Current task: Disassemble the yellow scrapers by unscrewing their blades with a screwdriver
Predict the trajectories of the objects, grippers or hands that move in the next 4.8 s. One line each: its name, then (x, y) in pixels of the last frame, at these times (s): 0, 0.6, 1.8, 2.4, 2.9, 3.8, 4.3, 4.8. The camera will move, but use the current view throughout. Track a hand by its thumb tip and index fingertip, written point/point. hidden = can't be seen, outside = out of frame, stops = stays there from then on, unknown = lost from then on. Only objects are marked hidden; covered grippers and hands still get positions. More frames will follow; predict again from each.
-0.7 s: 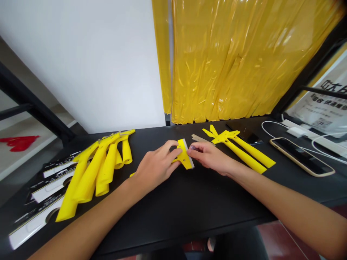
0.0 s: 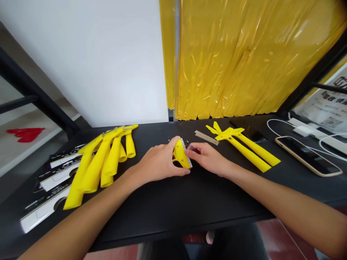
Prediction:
small red-handled screwdriver: (192, 148) (193, 146) (196, 145) (196, 144) (200, 137) (197, 143) hidden hidden
yellow scraper: (177, 154) (176, 153) (176, 147) (175, 148) (176, 147) (176, 149) (180, 153) (172, 147)
metal scraper blade: (187, 153) (187, 151) (186, 148) (187, 143) (192, 141) hidden hidden hidden
yellow blade clamp plate: (182, 154) (181, 151) (180, 149) (180, 150) (180, 149) (181, 146) (180, 140) (210, 126)
left hand: (189, 172)/(182, 139) (184, 167)/(182, 136) (178, 152)/(179, 137) (177, 153)/(179, 137) (178, 151)/(178, 136) (184, 156)/(181, 134) (183, 160)/(184, 137) (179, 150)/(174, 129)
right hand: (183, 150)/(190, 158) (185, 148)/(193, 156) (186, 146)/(195, 155) (185, 145)/(191, 154) (192, 140)/(197, 150) (187, 145)/(189, 147) (184, 153)/(190, 158) (216, 124)/(218, 128)

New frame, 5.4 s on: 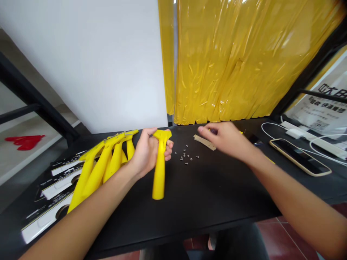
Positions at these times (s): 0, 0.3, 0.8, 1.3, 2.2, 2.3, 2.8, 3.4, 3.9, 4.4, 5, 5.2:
small red-handled screwdriver: hidden hidden hidden (244, 125) (214, 131) (211, 135) (209, 129) (217, 130) (202, 142) (199, 143) stops
yellow scraper: (160, 162) (180, 159) (240, 150) stops
yellow scraper: (100, 168) (100, 168) (100, 168) (109, 168) (130, 166) (146, 167) (163, 146) (156, 173) (160, 174) stops
metal scraper blade: hidden hidden hidden hidden (158, 131) (167, 134) (174, 132) (160, 134) stops
left hand: (160, 128)/(173, 136) (160, 138)/(175, 138) (145, 130)/(146, 128) (129, 140)/(118, 140) (149, 121)/(149, 133) (160, 127)/(163, 136) (176, 146)/(174, 152) (176, 145)/(167, 149) (172, 147)/(177, 158) (170, 148)/(177, 157) stops
right hand: (200, 130)/(203, 139) (178, 173)/(189, 178) (239, 142)/(245, 144) (236, 129)/(238, 129) (210, 123)/(212, 131) (216, 120)/(213, 129) (221, 123)/(213, 125) (232, 125)/(223, 127) (211, 146)/(206, 140) (206, 149)/(201, 144) stops

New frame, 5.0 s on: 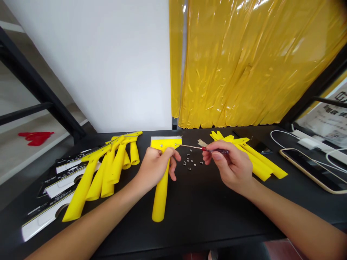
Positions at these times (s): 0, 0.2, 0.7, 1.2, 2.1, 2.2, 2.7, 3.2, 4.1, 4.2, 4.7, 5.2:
small red-handled screwdriver: (204, 149) (203, 149) (201, 146) (196, 149) (195, 154) (195, 153) (193, 154) (192, 152) (200, 155) (199, 156) (201, 155) (202, 155)
yellow scraper: (162, 179) (162, 179) (161, 179) (154, 172) (168, 153) (168, 153) (169, 155) (165, 155) (158, 185) (159, 184) (159, 184) (160, 181)
metal scraper blade: (166, 138) (166, 138) (166, 137) (166, 135) (180, 146) (180, 146) (183, 148) (178, 140) (175, 150) stops
yellow blade clamp plate: (166, 144) (166, 144) (166, 143) (165, 140) (176, 149) (176, 148) (179, 151) (174, 145) (173, 154) stops
left hand: (174, 151)/(180, 161) (174, 152)/(180, 162) (173, 152)/(177, 164) (171, 146)/(169, 161) (173, 155)/(178, 142) (173, 155)/(178, 142) (174, 158)/(177, 142) (178, 153)/(176, 140) (177, 145)/(177, 173) (176, 144)/(178, 173) (179, 147)/(179, 173) (181, 154)/(181, 167)
right hand: (211, 155)/(206, 150) (211, 156)/(206, 151) (211, 150)/(205, 145) (199, 149)/(205, 159) (197, 149)/(198, 164) (196, 152)/(199, 162) (193, 156)/(196, 162) (193, 157)/(194, 161) (200, 154)/(198, 144) (198, 155)/(196, 147) (199, 155)/(195, 149) (201, 154)/(196, 148)

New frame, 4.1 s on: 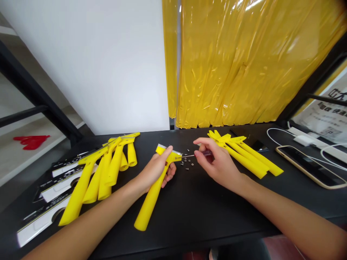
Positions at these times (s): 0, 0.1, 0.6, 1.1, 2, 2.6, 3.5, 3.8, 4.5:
yellow scraper: (156, 186) (156, 185) (157, 185) (157, 182) (162, 179) (162, 180) (164, 184) (165, 184) (168, 186)
metal scraper blade: (172, 150) (173, 151) (174, 152) (173, 150) (179, 145) (179, 146) (180, 148) (181, 151) (184, 152)
yellow blade clamp plate: (170, 155) (170, 155) (172, 156) (172, 154) (177, 150) (178, 151) (178, 153) (180, 155) (183, 157)
left hand: (174, 145)/(175, 173) (173, 144)/(175, 174) (176, 147)/(176, 174) (178, 154)/(178, 168) (182, 152)/(181, 152) (183, 153)/(181, 152) (183, 155)/(182, 155) (185, 156)/(184, 159) (186, 158)/(186, 160)
right hand: (197, 153)/(194, 144) (195, 155)/(193, 147) (195, 155)/(192, 149) (198, 154)/(193, 148) (202, 154)/(198, 152) (202, 153)/(199, 152) (204, 148)/(205, 154) (201, 154)/(201, 157) (201, 158)/(195, 148)

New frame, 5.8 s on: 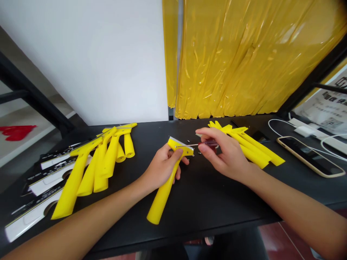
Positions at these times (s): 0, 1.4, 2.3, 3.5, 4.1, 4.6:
yellow scraper: (168, 181) (168, 176) (159, 164) (165, 174) (165, 175) (160, 167)
metal scraper blade: (182, 142) (179, 139) (175, 131) (187, 146) (189, 147) (181, 135)
yellow blade clamp plate: (181, 148) (178, 143) (174, 135) (186, 150) (188, 152) (179, 140)
left hand: (185, 148)/(183, 152) (183, 145)/(181, 147) (173, 139)/(171, 134) (182, 148)/(183, 148) (184, 149)/(185, 148) (178, 141)/(176, 140)
right hand: (202, 148)/(197, 135) (204, 146)/(197, 135) (197, 141)/(203, 147) (204, 151)/(196, 145) (206, 142)/(201, 135) (203, 142)/(198, 139)

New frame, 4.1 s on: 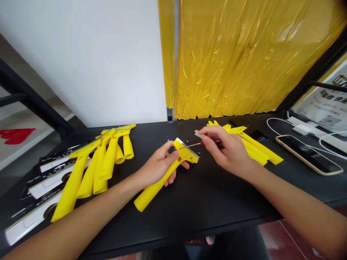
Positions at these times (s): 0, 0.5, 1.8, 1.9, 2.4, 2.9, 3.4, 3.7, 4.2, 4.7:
small red-handled screwdriver: (202, 143) (200, 140) (195, 140) (193, 141) (202, 132) (211, 129) (200, 162) (200, 159) (200, 135) hidden
yellow scraper: (164, 176) (158, 167) (178, 148) (178, 149) (174, 147) (173, 148) (173, 148) (172, 147) (172, 145) (175, 148)
metal scraper blade: (188, 147) (179, 136) (188, 148) (187, 148) (194, 137) (205, 137) stops
yellow blade clamp plate: (186, 152) (176, 141) (184, 150) (183, 150) (194, 166) (194, 166) (192, 160) (192, 154) (188, 142) (185, 146)
left hand: (183, 150)/(184, 148) (176, 142)/(175, 140) (178, 158)/(180, 153) (178, 158)/(179, 154) (172, 155)/(175, 146) (172, 155)/(174, 145) (171, 155)/(175, 148) (172, 155)/(174, 148) (173, 154)/(177, 148) (167, 158)/(186, 150)
right hand: (204, 142)/(198, 136) (201, 142)/(196, 140) (184, 147)/(188, 152) (185, 147)/(188, 152) (196, 136)/(199, 142) (205, 132)/(207, 137) (196, 169)/(200, 162) (200, 159)/(202, 163) (192, 141)/(198, 151) (189, 148)/(190, 152)

